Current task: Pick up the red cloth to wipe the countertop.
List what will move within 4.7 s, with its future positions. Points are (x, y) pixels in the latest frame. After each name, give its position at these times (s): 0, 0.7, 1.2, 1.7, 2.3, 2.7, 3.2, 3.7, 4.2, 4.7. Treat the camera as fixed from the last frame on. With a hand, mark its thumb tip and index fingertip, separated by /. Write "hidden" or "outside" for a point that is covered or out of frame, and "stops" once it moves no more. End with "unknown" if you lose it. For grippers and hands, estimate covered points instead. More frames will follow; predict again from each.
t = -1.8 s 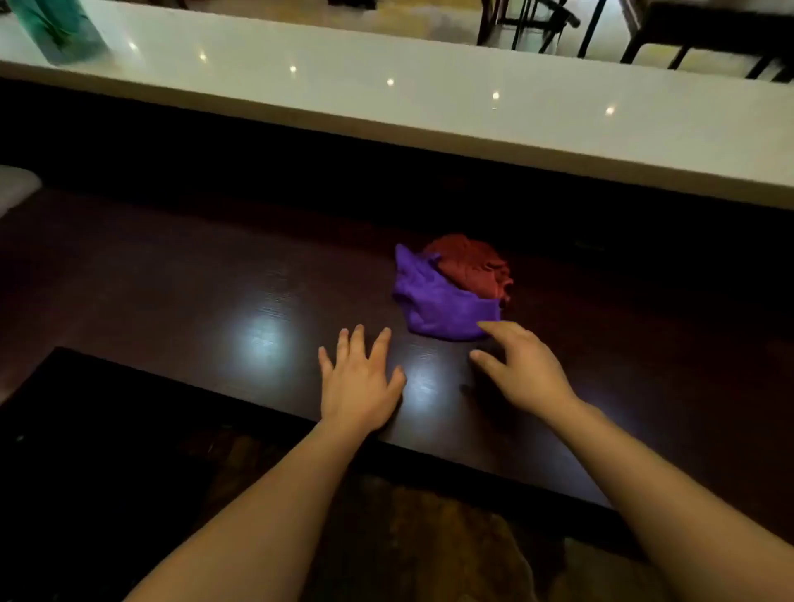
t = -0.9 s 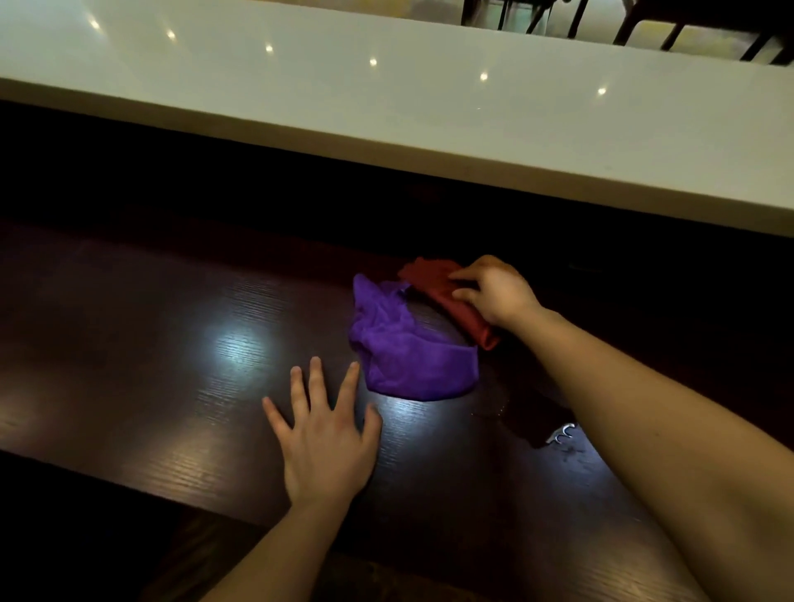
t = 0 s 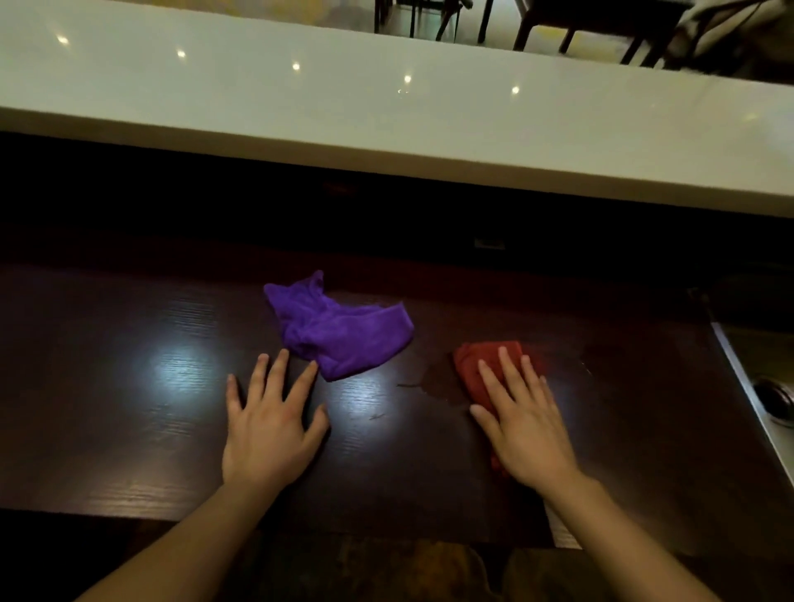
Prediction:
red cloth: (489, 372) (507, 374) (488, 397) (449, 410) (445, 412) (422, 426) (451, 407) (438, 421) (459, 424) (463, 425)
left hand: (321, 408)/(310, 366) (348, 424)/(327, 384) (353, 422)/(328, 385) (351, 420)/(328, 384) (348, 418)/(328, 383) (346, 421)/(327, 384) (344, 418)/(327, 383) (335, 414)/(328, 391) (346, 419)/(328, 393) (345, 418)/(328, 394)
right hand: (477, 407)/(484, 362) (480, 395)/(489, 360) (470, 429)/(472, 394) (447, 466)/(437, 428) (458, 456)/(445, 427) (430, 482)/(409, 459) (433, 449)/(425, 421) (433, 470)/(418, 442) (442, 473)/(429, 441) (443, 470)/(429, 440)

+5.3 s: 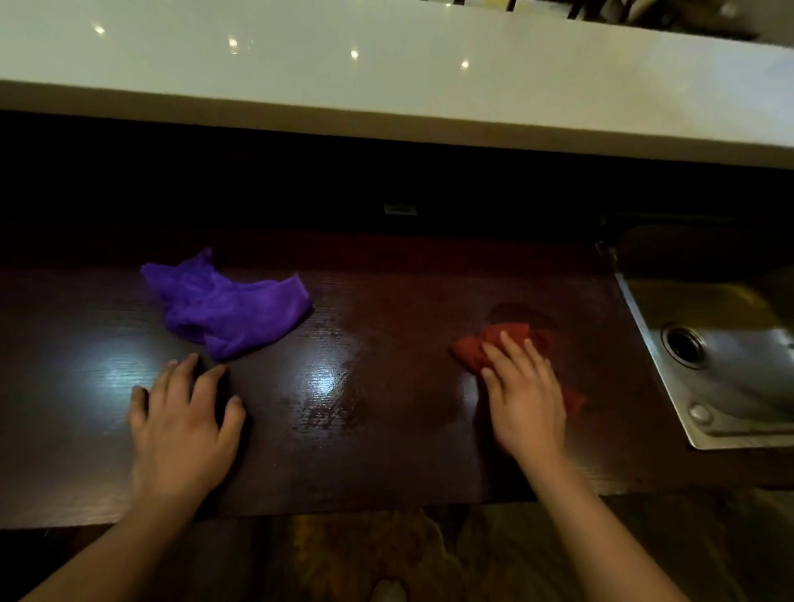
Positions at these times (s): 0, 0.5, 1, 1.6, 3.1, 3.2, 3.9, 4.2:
red cloth: (506, 353) (530, 356) (536, 346) (535, 341) (479, 312) (468, 286) (397, 268) (426, 347)
left hand: (235, 400)/(216, 374) (254, 414)/(243, 382) (294, 400)/(266, 375) (290, 399)/(265, 375) stops
right hand: (489, 372)/(488, 348) (514, 368)/(513, 349) (519, 357)/(520, 338) (510, 354)/(513, 335) (461, 329)/(457, 311) (440, 290)/(441, 273) (366, 287)/(362, 271) (420, 389)/(408, 367)

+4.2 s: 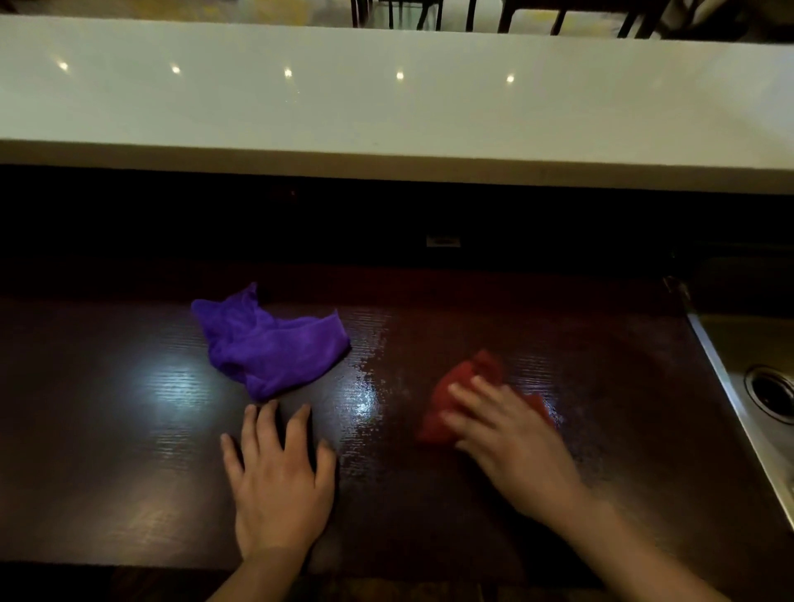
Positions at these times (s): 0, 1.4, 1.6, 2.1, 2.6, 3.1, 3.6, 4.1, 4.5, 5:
red cloth: (469, 395) (445, 354) (425, 321) (368, 397) (465, 424) (572, 390) (607, 344) (432, 318) (384, 420) (432, 320)
left hand: (322, 446)/(301, 416) (318, 445)/(301, 417) (317, 446)/(300, 417) (306, 441)/(295, 417) (317, 444)/(301, 422) (323, 447)/(300, 423) (335, 450)/(317, 415) (328, 449)/(317, 417) (313, 448)/(308, 419) (201, 455)/(210, 411)
right hand: (461, 442)/(448, 415) (414, 392)/(414, 346) (377, 346)/(387, 308) (320, 455)/(312, 415) (427, 483)/(419, 435) (523, 411)/(524, 373) (558, 338)/(565, 314) (393, 335)/(387, 308) (335, 488)/(326, 443) (395, 334)/(393, 307)

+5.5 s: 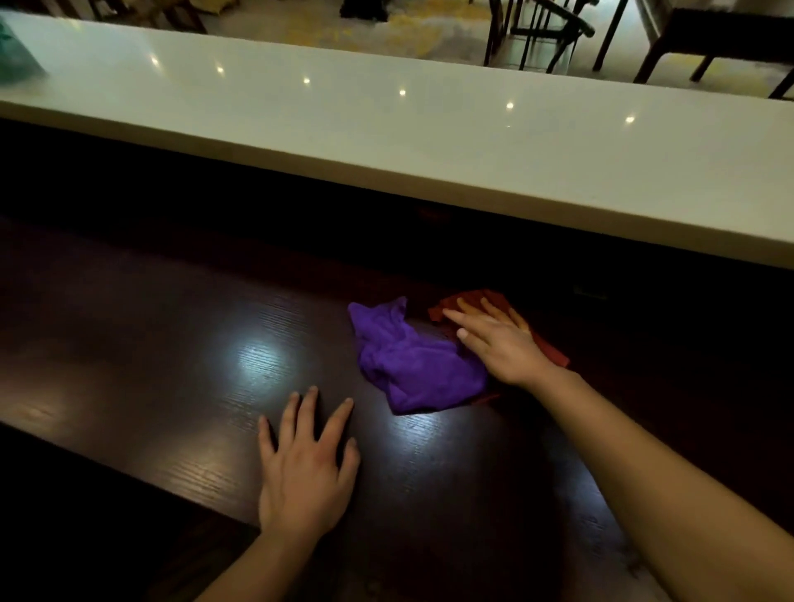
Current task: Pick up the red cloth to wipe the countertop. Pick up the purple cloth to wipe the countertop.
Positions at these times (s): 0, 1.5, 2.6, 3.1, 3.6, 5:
red cloth: (489, 318) (503, 343) stops
purple cloth: (414, 364) (547, 481) (662, 573) outside outside (654, 371)
left hand: (350, 447)/(345, 409) (452, 462)/(445, 415) (474, 490)/(477, 444) (494, 481)/(476, 432) (509, 489)/(482, 433) (508, 490)/(483, 436)
right hand: (456, 330)/(445, 308) (502, 520)/(506, 466) outside/(628, 555) outside/(768, 568) outside/(768, 568) (606, 379)/(611, 346)

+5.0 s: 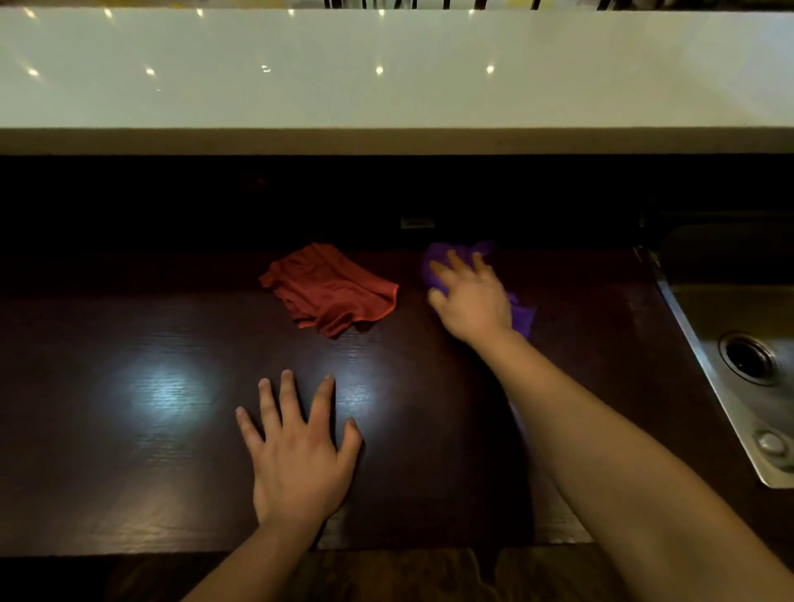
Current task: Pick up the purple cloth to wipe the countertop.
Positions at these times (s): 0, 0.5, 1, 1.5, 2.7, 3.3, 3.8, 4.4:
purple cloth: (471, 281) (506, 356) (508, 338) (532, 367) (355, 412) (268, 330) (260, 319) (248, 326)
left hand: (348, 425)/(325, 384) (348, 425)/(324, 385) (349, 425)/(326, 384) (349, 426)/(325, 384) (213, 455)/(221, 410) (187, 455)/(179, 406) (193, 457)/(185, 410) (188, 453)/(153, 409)
right hand: (432, 299)/(436, 269) (486, 395)/(480, 356) (482, 370)/(483, 334) (490, 390)/(500, 359) (311, 466)/(309, 418) (228, 355)/(238, 317) (217, 344)/(229, 307) (196, 354)/(224, 315)

